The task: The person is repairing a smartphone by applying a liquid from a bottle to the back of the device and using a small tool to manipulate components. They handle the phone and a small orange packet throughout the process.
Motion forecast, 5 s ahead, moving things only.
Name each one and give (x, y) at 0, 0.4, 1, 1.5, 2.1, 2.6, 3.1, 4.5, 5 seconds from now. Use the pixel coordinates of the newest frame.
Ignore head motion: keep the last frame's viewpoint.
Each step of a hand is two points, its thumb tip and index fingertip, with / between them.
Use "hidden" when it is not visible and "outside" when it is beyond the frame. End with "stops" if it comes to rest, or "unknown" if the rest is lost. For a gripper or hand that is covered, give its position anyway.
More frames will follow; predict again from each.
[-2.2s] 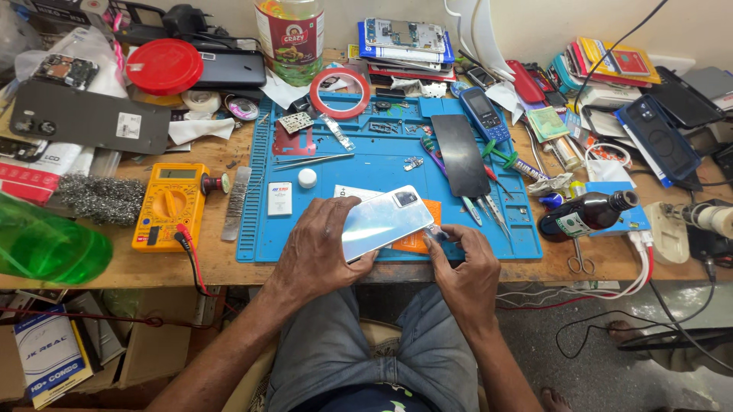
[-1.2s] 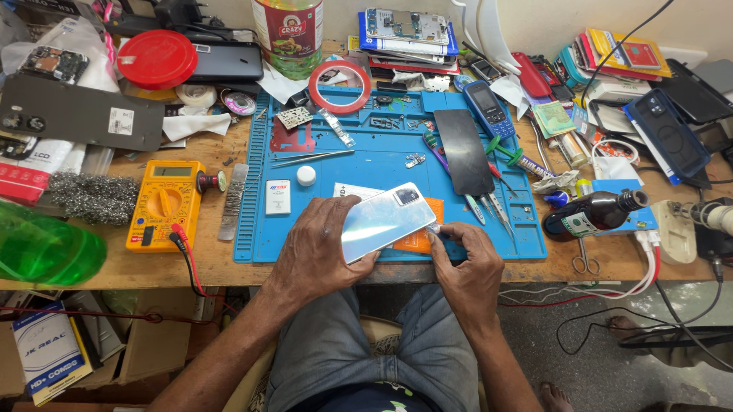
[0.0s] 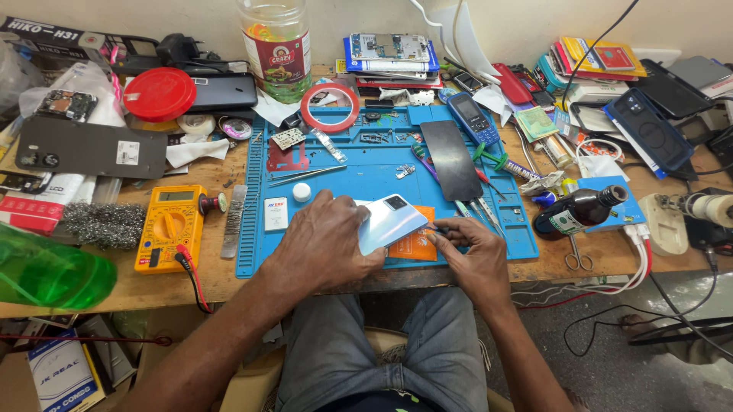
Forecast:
iridescent light blue smartphone: (381, 228) (379, 225) (377, 228) (377, 234) (386, 226) (390, 239) (395, 249) (392, 255) (391, 258)
small thin pry blade: (432, 227) (428, 228) (425, 230) (432, 234) (433, 227) (427, 191) (435, 199) (430, 192) (424, 195)
left hand: (374, 250)/(359, 219) (372, 252)/(357, 218) (364, 256)/(355, 222) (364, 267)/(359, 221) (372, 266)/(365, 195) (391, 196)/(393, 178) (414, 217)/(397, 195) (415, 220)/(399, 198) (415, 225)/(399, 203)
right hand: (432, 236)/(436, 222) (438, 233)/(434, 225) (429, 235)/(431, 233) (445, 244)/(449, 220) (439, 217)/(435, 221) (429, 187)/(425, 194) (426, 196)/(425, 203) (428, 201)/(430, 206) (419, 204)/(428, 208)

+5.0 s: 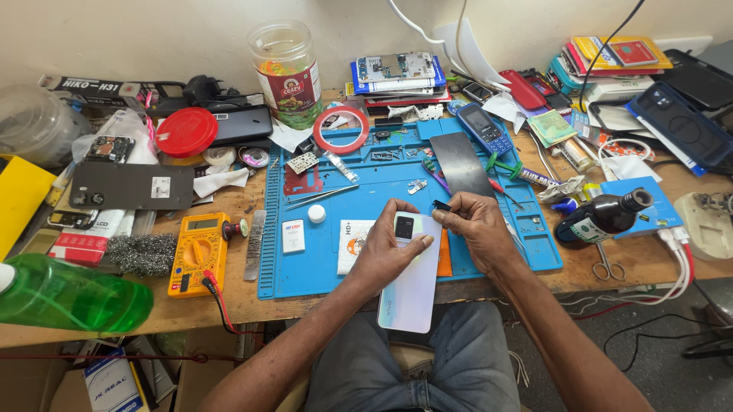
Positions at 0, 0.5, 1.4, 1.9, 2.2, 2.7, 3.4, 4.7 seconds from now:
iridescent light blue smartphone: (410, 272) (408, 271) (397, 245) (381, 242) (381, 243) (380, 243) (388, 235) (391, 231)
small thin pry blade: (441, 207) (432, 204) (445, 220) (442, 223) (446, 226) (442, 225) (441, 234) (439, 227)
left hand: (432, 238)/(415, 216) (429, 236)/(413, 215) (412, 261)/(409, 217) (406, 251)/(408, 217) (403, 255)/(406, 220) (401, 256)/(407, 219) (403, 242)/(407, 219) (412, 240)/(411, 224)
right hand: (436, 216)/(446, 219) (428, 211)/(436, 217) (441, 229)/(443, 234) (433, 228)/(440, 240) (435, 230)/(441, 241) (432, 226)/(439, 237) (440, 226)/(439, 240) (452, 234)/(439, 218)

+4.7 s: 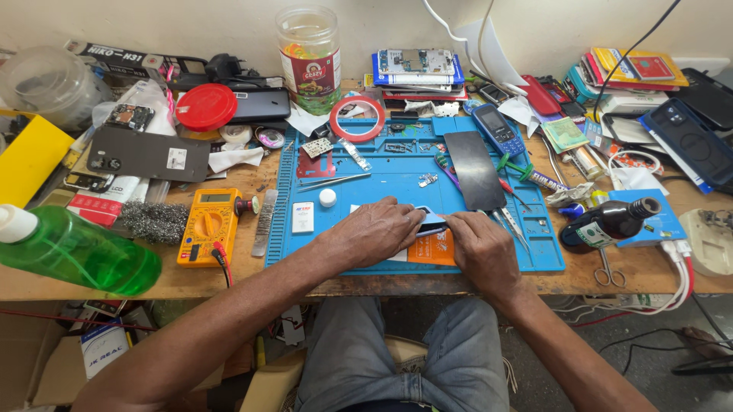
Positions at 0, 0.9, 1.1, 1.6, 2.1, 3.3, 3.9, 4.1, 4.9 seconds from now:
iridescent light blue smartphone: (396, 223) (386, 234) (386, 236) (387, 238) (389, 237) (387, 235) (391, 233) (394, 233) (398, 233)
small thin pry blade: (446, 221) (444, 229) (445, 234) (444, 232) (445, 231) (448, 238) stops
dark glass bottle with label: (605, 224) (605, 224) (605, 224) (605, 224) (605, 224) (605, 224) (529, 215) (505, 214) (497, 214)
left hand: (417, 233)/(416, 218) (414, 254)/(410, 215) (416, 256)/(411, 216) (417, 261)/(416, 220) (419, 257)/(420, 216) (416, 252)/(412, 217) (412, 264)/(416, 219) (417, 256)/(417, 222) (421, 257)/(423, 222)
right hand: (456, 230)/(445, 214) (440, 227)/(445, 242) (441, 233)/(443, 247) (439, 231)/(444, 247) (445, 227)/(450, 243) (585, 240)/(649, 235) (510, 234)/(525, 190) (500, 228)/(487, 193) (499, 218)/(473, 202)

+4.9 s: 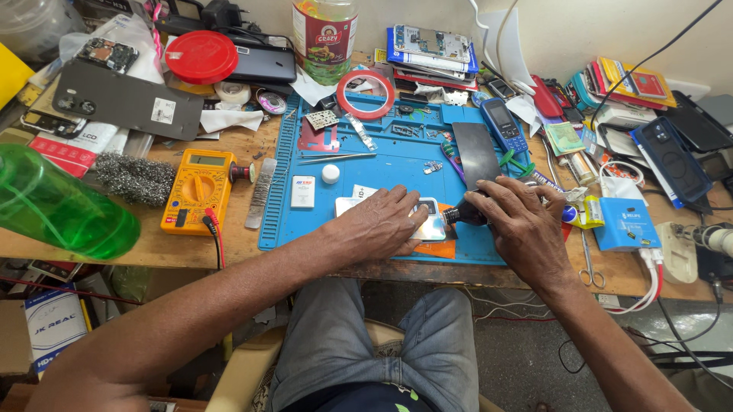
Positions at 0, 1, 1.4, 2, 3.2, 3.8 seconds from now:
dark glass bottle with label: (495, 209) (498, 206) (496, 206) (513, 207) (593, 231) (593, 231)
right hand: (492, 214)/(470, 196) (494, 213)/(471, 194) (494, 212)/(471, 195) (498, 224)/(506, 186) (459, 226)/(453, 235) (437, 223)/(438, 243)

